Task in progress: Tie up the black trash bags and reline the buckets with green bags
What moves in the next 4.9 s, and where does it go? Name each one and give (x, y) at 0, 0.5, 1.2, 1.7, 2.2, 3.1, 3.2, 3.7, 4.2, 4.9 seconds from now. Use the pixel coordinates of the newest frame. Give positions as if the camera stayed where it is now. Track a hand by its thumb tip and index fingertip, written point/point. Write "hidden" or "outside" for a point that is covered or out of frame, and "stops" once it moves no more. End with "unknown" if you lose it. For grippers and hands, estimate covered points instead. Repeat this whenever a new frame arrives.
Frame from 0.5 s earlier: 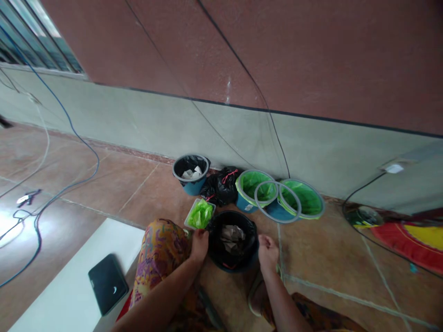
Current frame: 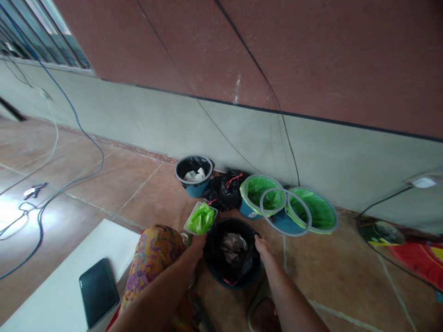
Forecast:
black trash bag with red drawstring: (233, 251) (234, 251) (235, 252) (233, 252) (232, 250) (238, 253) (237, 252) (233, 254) (240, 245) (238, 245)

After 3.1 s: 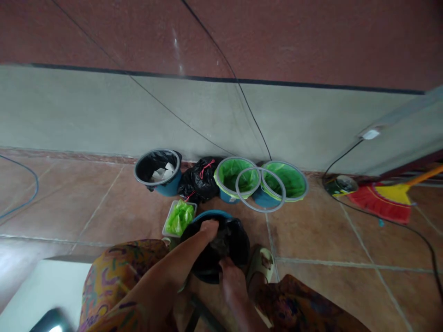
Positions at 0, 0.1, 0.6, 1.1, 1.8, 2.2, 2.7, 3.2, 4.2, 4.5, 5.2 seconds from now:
black trash bag with red drawstring: (220, 246) (219, 247) (212, 253) (215, 245) (209, 250) (214, 250) (214, 246) (215, 253) (216, 250) (214, 251) (216, 248)
left hand: (216, 232)/(219, 226) (216, 229)/(219, 226) (210, 226)/(213, 229) (218, 216)/(220, 219) (228, 219)/(225, 219) (228, 222)/(230, 230) (218, 219)/(221, 226) (231, 244)/(233, 250) (221, 228)/(226, 232) (225, 228)/(225, 229) (211, 225)/(211, 231)
right hand: (225, 273)/(217, 268) (225, 269)/(218, 266) (230, 254)/(226, 258) (228, 222)/(226, 224) (214, 226)/(212, 228) (232, 213)/(230, 221) (237, 210)/(235, 210) (238, 203)/(237, 204) (228, 224)/(222, 225) unknown

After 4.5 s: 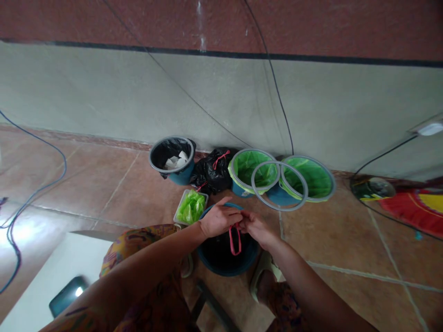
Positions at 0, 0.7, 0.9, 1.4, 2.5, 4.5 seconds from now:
left hand: (240, 222)/(239, 223) (224, 217)/(223, 223) (233, 213)/(230, 220) (241, 228)/(241, 230) (233, 221)/(239, 218) (235, 219)/(233, 224)

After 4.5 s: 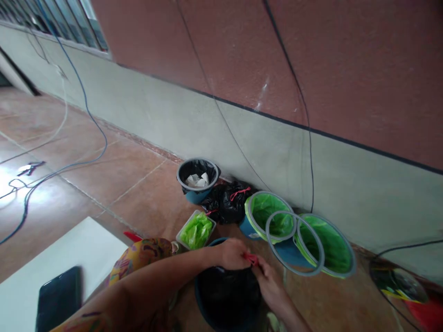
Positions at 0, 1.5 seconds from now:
black trash bag with red drawstring: (232, 288) (231, 181)

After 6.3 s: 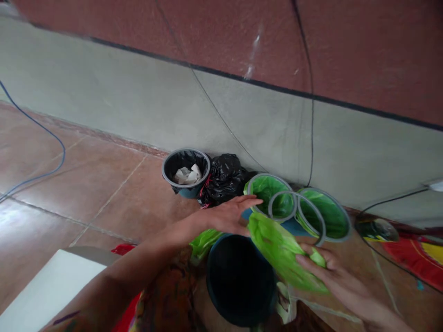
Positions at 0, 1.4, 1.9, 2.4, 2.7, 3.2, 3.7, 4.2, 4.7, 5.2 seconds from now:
green trash bag: (284, 252) (290, 236) (271, 227) (262, 221) (266, 220) (289, 206) (268, 213) (272, 250) (262, 291) outside
left hand: (249, 236)/(261, 206) (242, 215)/(244, 193) (250, 197)/(259, 195) (263, 202)/(255, 210) (235, 185)/(233, 190) (217, 168)/(216, 166) (215, 207)/(213, 208) (175, 250)/(175, 260) (157, 278)/(160, 261) (171, 310)/(177, 259)
right hand: (295, 256)/(293, 251) (364, 240)/(346, 232) (319, 238)/(309, 230) (286, 218)/(298, 202) (318, 215)/(312, 208) (366, 227)/(372, 215) (334, 258)/(324, 243) outside/(367, 301) outside outside

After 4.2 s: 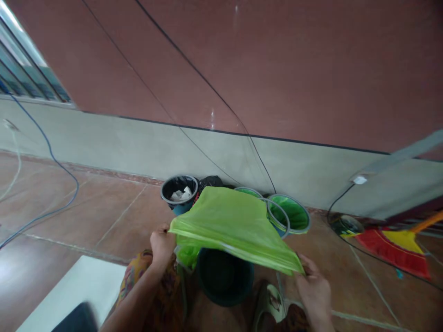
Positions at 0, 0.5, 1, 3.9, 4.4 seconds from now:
green trash bag: (232, 227) (228, 256) (229, 275) hidden (227, 273)
left hand: (171, 233)/(171, 237) (160, 249)/(162, 240) (169, 269)/(173, 238) unknown
right hand: (296, 267)/(298, 256) (302, 319)/(304, 293) outside/(291, 311) unknown

